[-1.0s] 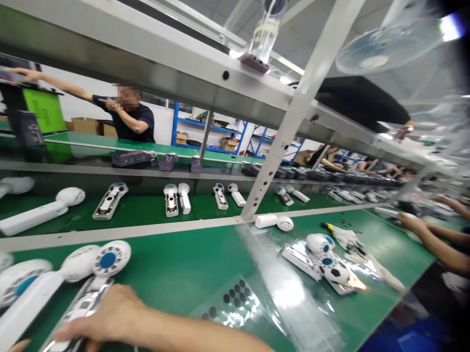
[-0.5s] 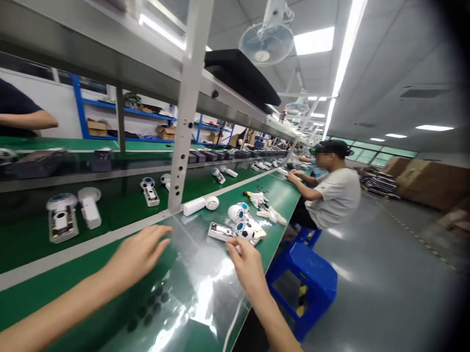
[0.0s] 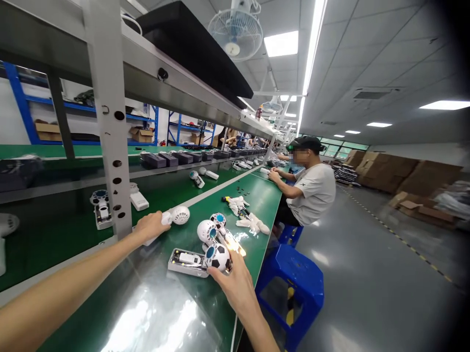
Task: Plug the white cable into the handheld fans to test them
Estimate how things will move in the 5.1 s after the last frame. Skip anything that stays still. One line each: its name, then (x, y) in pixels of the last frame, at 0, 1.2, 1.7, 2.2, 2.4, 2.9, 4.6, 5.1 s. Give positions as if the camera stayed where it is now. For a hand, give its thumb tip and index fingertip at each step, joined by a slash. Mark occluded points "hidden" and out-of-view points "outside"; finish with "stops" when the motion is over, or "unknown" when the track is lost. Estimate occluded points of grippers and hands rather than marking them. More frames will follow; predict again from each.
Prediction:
white charging cable: (235, 332) hidden hidden hidden outside outside hidden outside

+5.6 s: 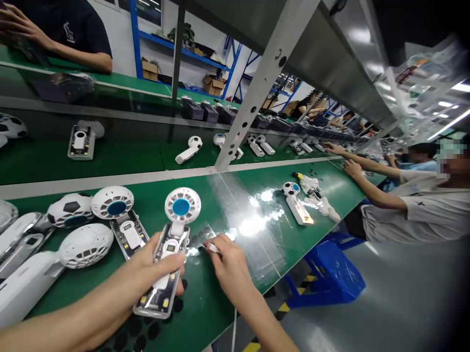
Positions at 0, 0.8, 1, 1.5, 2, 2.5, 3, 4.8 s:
white charging cable: (234, 318) (217, 270) (220, 268) (211, 310) (209, 311) (197, 242) (212, 268) (232, 192)
white handheld fan with blue centre: (169, 254) (175, 261) (170, 257) (164, 246) (158, 249) (138, 245) (161, 214) (206, 131)
left hand: (192, 250)/(179, 245) (186, 278)/(183, 238) (184, 274)/(185, 236) (176, 270)/(187, 228) (177, 267)/(187, 224) (174, 223)/(178, 220) (170, 200)/(176, 209) (200, 144)/(200, 150)
right hand: (213, 249)/(203, 253) (202, 216)/(205, 218) (200, 217)/(201, 221) (185, 242)/(185, 255) (185, 241)/(176, 253) (193, 233)/(173, 225) (188, 214)/(193, 228) (233, 184)/(234, 199)

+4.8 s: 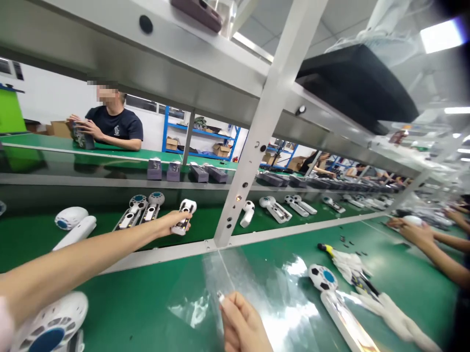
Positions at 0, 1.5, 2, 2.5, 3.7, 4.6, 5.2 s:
white charging cable: (221, 298) (208, 293) (198, 311) (184, 336) (202, 342) outside outside
white handheld fan with blue centre: (184, 216) (199, 215) (268, 233) stops
soccer-ball pattern handheld fan: (131, 212) (131, 212) (169, 216) (155, 249) (141, 249) (135, 228) (135, 228)
white handheld fan with blue centre: (73, 227) (73, 227) (73, 227) (73, 227) (73, 227) (197, 222) (173, 293)
left hand: (194, 214)/(194, 220) (208, 216)/(205, 215) (176, 211)/(173, 212) (166, 235)/(167, 260) (152, 255)/(148, 249) (200, 227)/(195, 228) (172, 308)/(166, 293)
right hand: (220, 287)/(227, 309) (212, 287)/(216, 306) unknown

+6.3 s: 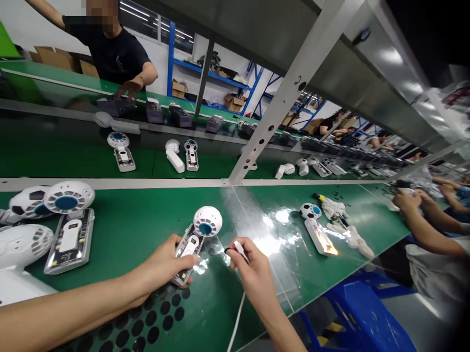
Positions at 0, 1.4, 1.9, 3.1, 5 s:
white charging cable: (242, 303) (210, 300) (205, 297) (196, 231) (246, 237)
white handheld fan with blue centre: (195, 244) (178, 227) (174, 220) (183, 218) (212, 147)
left hand: (203, 256)/(190, 248) (187, 256)/(192, 237) (191, 228)/(192, 228) (196, 230)/(189, 223) (208, 159)/(213, 157)
right hand: (226, 250)/(225, 255) (197, 230)/(194, 243) (201, 226)/(182, 230) (198, 225)/(203, 239) (236, 237)/(242, 242)

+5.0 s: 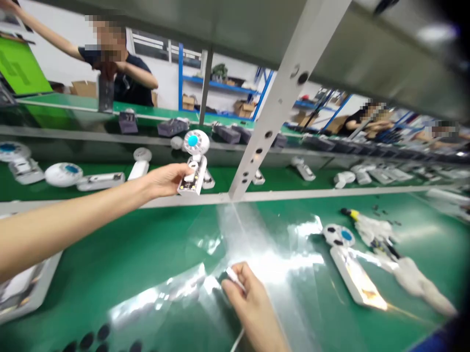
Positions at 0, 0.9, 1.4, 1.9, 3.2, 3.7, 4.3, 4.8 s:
white charging cable: (236, 284) hidden hidden hidden outside outside hidden outside
white handheld fan with blue centre: (194, 163) hidden hidden (216, 276) (232, 245) stops
white handheld fan with blue centre: (178, 144) (178, 144) (198, 152) (177, 237) (181, 240) stops
left hand: (193, 177)/(199, 174) (202, 151)/(203, 145) (199, 154)/(206, 148) (163, 240)/(185, 243) unknown

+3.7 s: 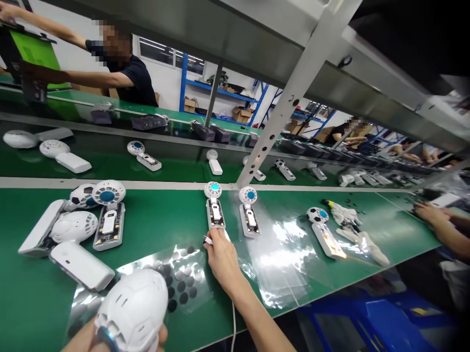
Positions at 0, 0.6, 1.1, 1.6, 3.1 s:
white charging cable: (234, 313) (198, 287) (203, 283) (185, 244) (205, 287)
white handheld fan with blue centre: hidden (171, 266) (172, 246) (172, 249) (172, 239)
right hand: (211, 244)/(205, 241) (191, 250)/(190, 255) (191, 233)/(187, 240) (184, 243)/(175, 250) (198, 236)/(198, 251)

